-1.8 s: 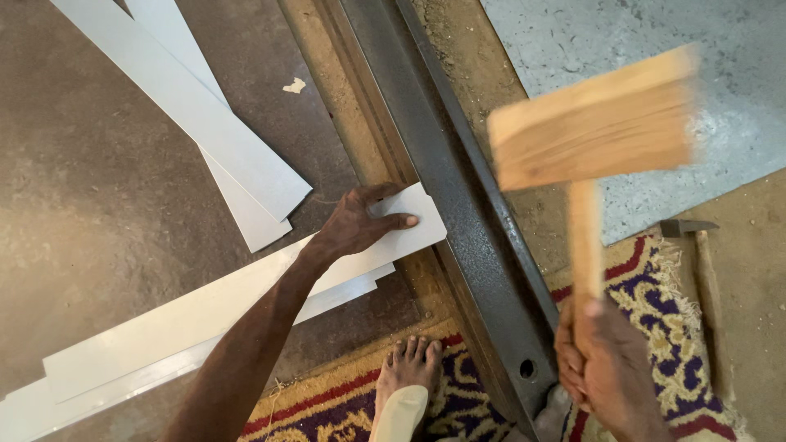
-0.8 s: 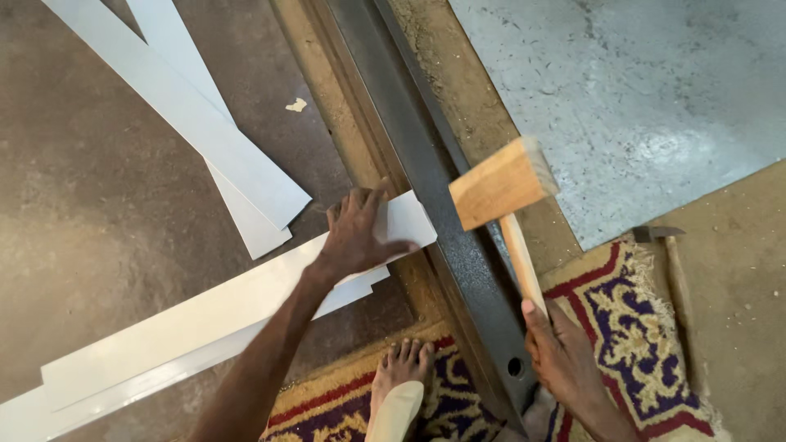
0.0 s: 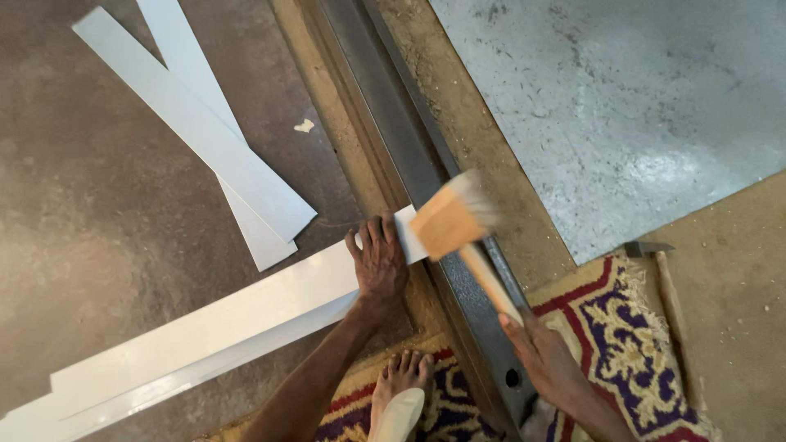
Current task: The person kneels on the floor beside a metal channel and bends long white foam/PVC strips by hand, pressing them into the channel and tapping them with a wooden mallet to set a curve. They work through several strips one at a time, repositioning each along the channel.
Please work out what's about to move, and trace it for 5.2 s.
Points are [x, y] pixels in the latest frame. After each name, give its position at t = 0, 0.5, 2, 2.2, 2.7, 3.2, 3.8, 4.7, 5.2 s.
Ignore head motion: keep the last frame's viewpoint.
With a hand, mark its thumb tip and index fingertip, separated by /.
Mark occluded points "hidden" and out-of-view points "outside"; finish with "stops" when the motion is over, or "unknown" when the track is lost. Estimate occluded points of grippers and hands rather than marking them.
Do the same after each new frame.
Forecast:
wooden mallet: [464, 242] [543, 202] [573, 263] [574, 268] [574, 270] [577, 273] [567, 287] [548, 315] [548, 315]
long white strip: [242, 316] [252, 308] [255, 302] [232, 269] [192, 151] [181, 172] stops
stacked pair of long white strips: [203, 367] [203, 367] [203, 367] [203, 367] [203, 367] [203, 367] [204, 340] [278, 292] [324, 298]
left hand: [394, 250]/[386, 218] [390, 250]/[384, 217] [388, 278]/[409, 225] [378, 259]/[420, 235] [279, 279]/[315, 247] [261, 268]/[276, 228] [326, 331]/[300, 283] [437, 266]/[420, 229] [173, 324]/[145, 323]
right hand: [529, 315]/[526, 324] [558, 299]/[542, 333] [540, 332]/[533, 356] [429, 347]/[417, 348] [433, 348]/[428, 348] [532, 346]/[537, 357] [428, 366]/[417, 368] [568, 302]/[592, 283] [506, 310]/[479, 239]

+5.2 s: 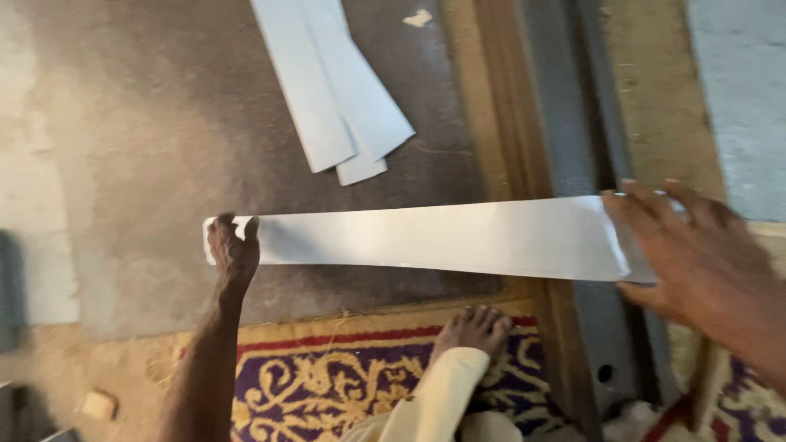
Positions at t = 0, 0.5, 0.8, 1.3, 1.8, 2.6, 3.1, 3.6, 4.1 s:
stacked pair of long white strips: [430, 238] [398, 252] [415, 301] [447, 278] [484, 224] [486, 264] [459, 271] [438, 260] [395, 255]
left hand: [259, 217]/[235, 212] [234, 260]/[188, 244] [214, 255]/[191, 236] [210, 275]/[210, 248] [245, 254]/[236, 251] [256, 283]/[245, 231] [247, 263]/[231, 255] [224, 257]/[205, 258] [437, 232]/[426, 202]
right hand: [625, 292]/[620, 199] [525, 303]/[551, 279] [601, 316]/[602, 296] [684, 342]/outside [735, 263]/outside unknown

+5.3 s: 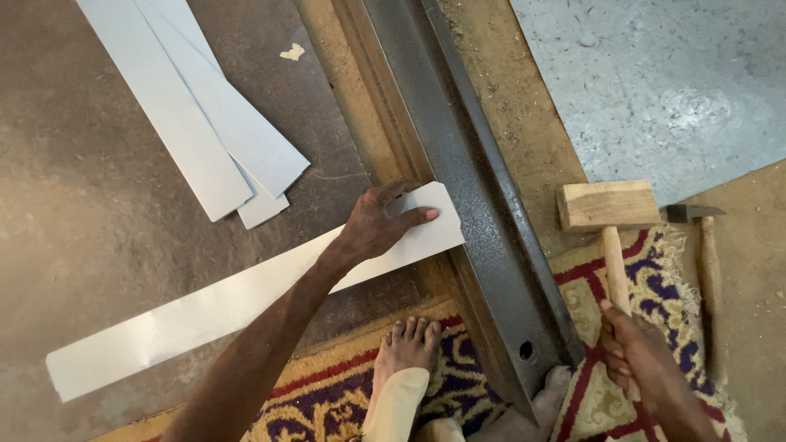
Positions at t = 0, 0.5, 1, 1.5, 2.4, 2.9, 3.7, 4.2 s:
wooden mallet: [610, 227] [519, 220] [526, 223] [523, 225] [755, 211] [557, 205] [540, 223] [504, 169]
stacked pair of long white strips: [252, 296] [254, 299] [256, 296] [255, 296] [253, 299] [249, 299] [246, 302] [238, 305]
right hand: [608, 311]/[608, 333] [546, 317]/[561, 349] [546, 318]/[560, 354] [544, 318]/[557, 353] [632, 340]/[606, 338] [578, 302]/[572, 311] [561, 311]/[560, 343] [558, 297]/[571, 310]

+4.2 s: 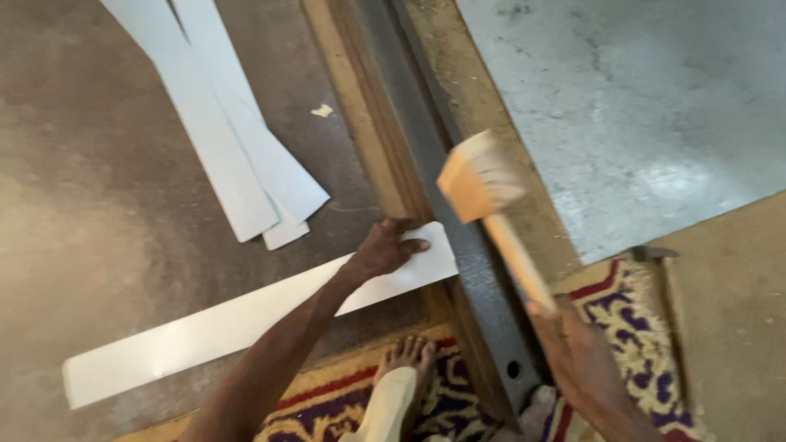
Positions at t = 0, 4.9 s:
wooden mallet: [490, 209] [560, 290]
stacked pair of long white strips: [258, 317] [378, 145]
left hand: [430, 246]/[420, 221] [425, 186]/[413, 182]
right hand: [536, 318]/[549, 332] [536, 319]/[532, 311]

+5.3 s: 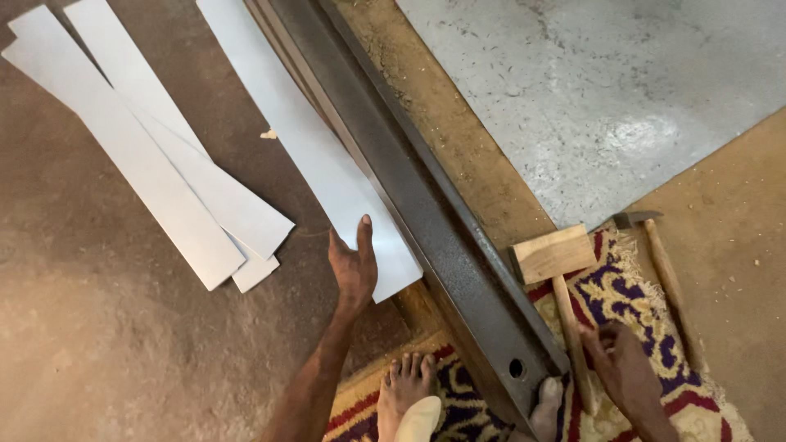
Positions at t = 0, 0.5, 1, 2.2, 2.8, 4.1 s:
wooden mallet: [558, 274] [560, 269] [487, 264] [491, 260] [600, 230] [696, 411]
stacked pair of long white strips: [307, 141] [323, 153] [331, 160] [326, 157] [318, 144] [387, 268]
left hand: [363, 223]/[346, 214] [378, 225]/[360, 221] [377, 225]/[360, 220] [374, 227]/[359, 222] [375, 224]/[353, 222] [495, 354]/[469, 330]
right hand: [584, 330]/[604, 334] [576, 335]/[589, 350] [525, 339]/[547, 381] [536, 340]/[538, 352] [567, 315]/[555, 347] [524, 397]/[556, 417]

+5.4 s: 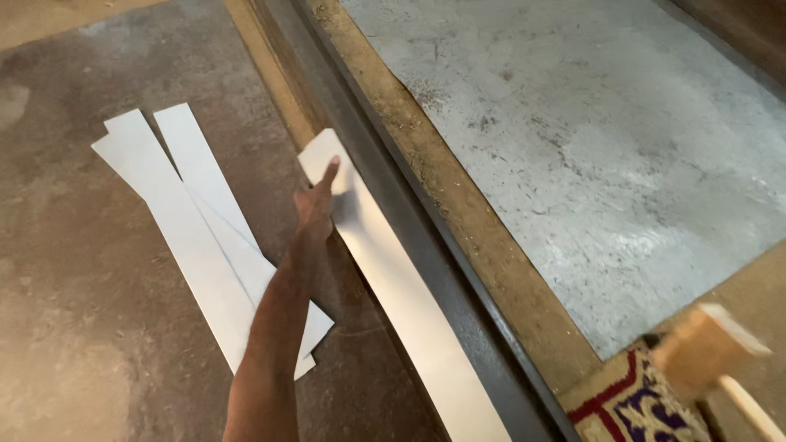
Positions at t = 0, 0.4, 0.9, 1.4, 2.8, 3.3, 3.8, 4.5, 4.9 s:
wooden mallet: hidden [498, 219] [392, 144] [443, 103] [408, 95] [367, 118] [468, 78] [487, 144] [447, 248]
stacked pair of long white strips: [403, 295] [409, 289] [402, 273] [405, 275] [403, 270] [404, 272] [407, 276] [413, 279] [409, 287]
left hand: [341, 163]/[321, 179] [361, 170]/[348, 184] [349, 168]/[339, 179] [349, 170]/[343, 184] [351, 168]/[345, 191] [351, 171]/[342, 189] [375, 212]/[353, 170] stops

